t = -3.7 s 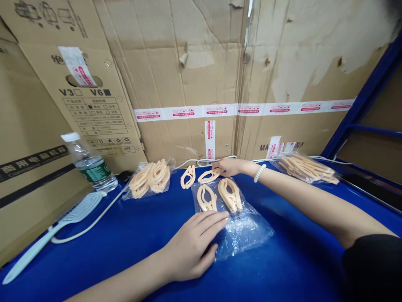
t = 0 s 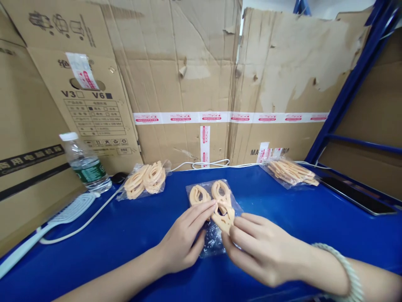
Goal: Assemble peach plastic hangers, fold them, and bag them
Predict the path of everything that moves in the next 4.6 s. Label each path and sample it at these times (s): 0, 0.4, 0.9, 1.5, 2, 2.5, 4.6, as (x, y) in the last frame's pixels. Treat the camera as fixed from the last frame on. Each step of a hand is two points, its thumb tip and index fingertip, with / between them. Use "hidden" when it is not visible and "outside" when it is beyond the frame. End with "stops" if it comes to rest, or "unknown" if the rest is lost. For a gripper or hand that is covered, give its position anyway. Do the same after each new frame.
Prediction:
folded peach hanger: (199, 197) (199, 197) (201, 203) (204, 261) (205, 263) hidden hidden
folded peach hanger: (224, 216) (218, 195) (225, 202) (238, 264) (237, 261) hidden hidden
clear bag of folded hangers: (214, 214) (216, 216) (219, 214) (227, 267) (225, 264) (223, 271) (147, 172)
left hand: (201, 230)/(219, 207) (196, 225)/(213, 222) (201, 236)/(204, 242) (187, 296)/(194, 288) unknown
right hand: (229, 244)/(228, 248) (243, 212)/(228, 210) (253, 223)/(253, 228) (269, 266)/(264, 251) outside/(264, 296) unknown

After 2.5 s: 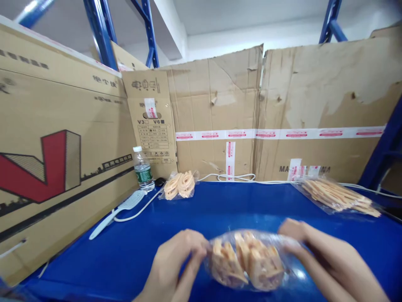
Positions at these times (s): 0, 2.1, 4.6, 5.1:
clear bag of folded hangers: (246, 260) (180, 179) stops

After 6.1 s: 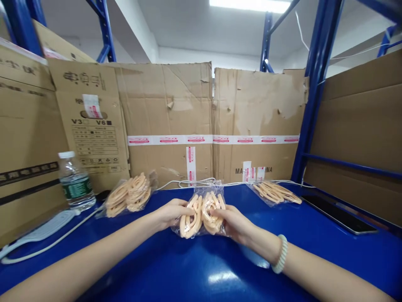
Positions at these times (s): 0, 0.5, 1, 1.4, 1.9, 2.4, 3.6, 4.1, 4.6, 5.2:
clear plastic bag for hanger parts: (202, 211) (190, 228) (196, 226) (190, 230) (185, 232) (192, 235) (193, 236) stops
bunch of peach hanger parts: (202, 214) (188, 230) (193, 229) (182, 231) (176, 230) (181, 235) (185, 237) (184, 238) (187, 236) (191, 205)
left hand: (196, 212)/(196, 212) (191, 206)/(195, 197) (190, 242)/(198, 213) (172, 244)/(181, 211) (161, 213)/(166, 205) (161, 223)/(163, 226) (162, 225)/(164, 228) (162, 225)/(164, 228) (161, 226)/(164, 228) (163, 218)/(164, 227)
right hand: (208, 214)/(205, 208) (219, 233)/(218, 245) (226, 210)/(220, 216) (206, 233)/(213, 237) (186, 232)/(176, 212) (183, 237)/(179, 222) (184, 228)/(185, 224) (182, 237)/(186, 227) (186, 233)/(187, 223) (196, 193)/(196, 189)

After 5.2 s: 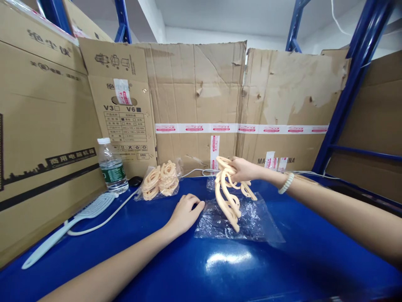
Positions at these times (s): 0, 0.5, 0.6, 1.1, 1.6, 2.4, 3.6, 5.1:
clear plastic bag for hanger parts: (236, 216) (235, 217) (234, 222) (178, 167) (165, 161) (165, 168) stops
bunch of peach hanger parts: (231, 190) (264, 161) (267, 165) (243, 183) (225, 187) (224, 182) stops
left hand: (203, 202)/(203, 209) (205, 215)/(205, 214) (203, 212)/(203, 214) (156, 156)/(154, 154) (150, 152)/(144, 150) (225, 221)/(227, 209) (218, 217)/(222, 211) (226, 207)/(226, 203)
right hand: (232, 179)/(232, 176) (263, 157)/(261, 157) (266, 162)/(264, 162) (236, 177)/(236, 174) (214, 182)/(214, 178) (234, 209)/(231, 184) (238, 180)/(239, 179) (242, 189)/(241, 192)

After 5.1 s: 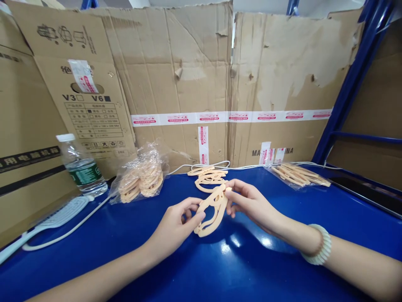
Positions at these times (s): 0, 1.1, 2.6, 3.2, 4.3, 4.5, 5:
peach hanger arm with hook: (210, 213) (200, 226) (181, 239) (190, 229) (200, 217) (198, 212) (192, 212)
peach hanger arm: (216, 214) (206, 223) (190, 230) (203, 223) (227, 202) (240, 202) (243, 202)
small curved peach clip piece: hidden (241, 191) (238, 189) (241, 209) (230, 198) (228, 196) (228, 196)
left hand: (206, 212)/(208, 206) (198, 211)/(200, 230) (206, 210)/(208, 217) (199, 207)/(204, 196) (205, 210)/(210, 206) (206, 209)/(210, 215) (196, 198)/(199, 209)
right hand: (223, 191)/(225, 193) (223, 210)/(233, 206) (237, 203)/(233, 201) (243, 202)/(233, 192) (219, 227)/(219, 231) (226, 218)/(228, 231) (226, 221)/(223, 231)

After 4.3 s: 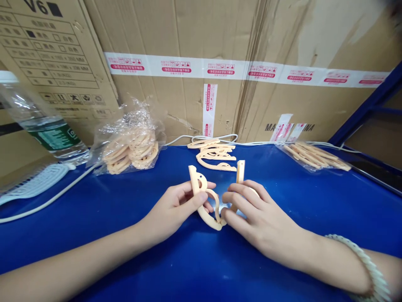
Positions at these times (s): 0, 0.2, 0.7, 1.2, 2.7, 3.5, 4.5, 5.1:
peach hanger arm with hook: (203, 200) (203, 195) (194, 193) (195, 191) (203, 199) (204, 205) (239, 227) (229, 223)
peach hanger arm: (239, 185) (257, 185) (267, 187) (235, 195) (238, 178) stops
left hand: (211, 193)/(216, 187) (213, 192)/(217, 198) (200, 177)/(202, 190) (199, 175)/(203, 188) (210, 191)/(210, 180) (212, 198)/(219, 195) (212, 221)/(209, 220) (214, 220)/(204, 230)
right hand: (229, 214)/(226, 215) (237, 204)/(236, 215) (240, 209)/(233, 219) (245, 217)/(238, 225) (239, 220)/(222, 204) (240, 227)/(218, 196) (228, 222)/(225, 237) (231, 232)/(241, 252)

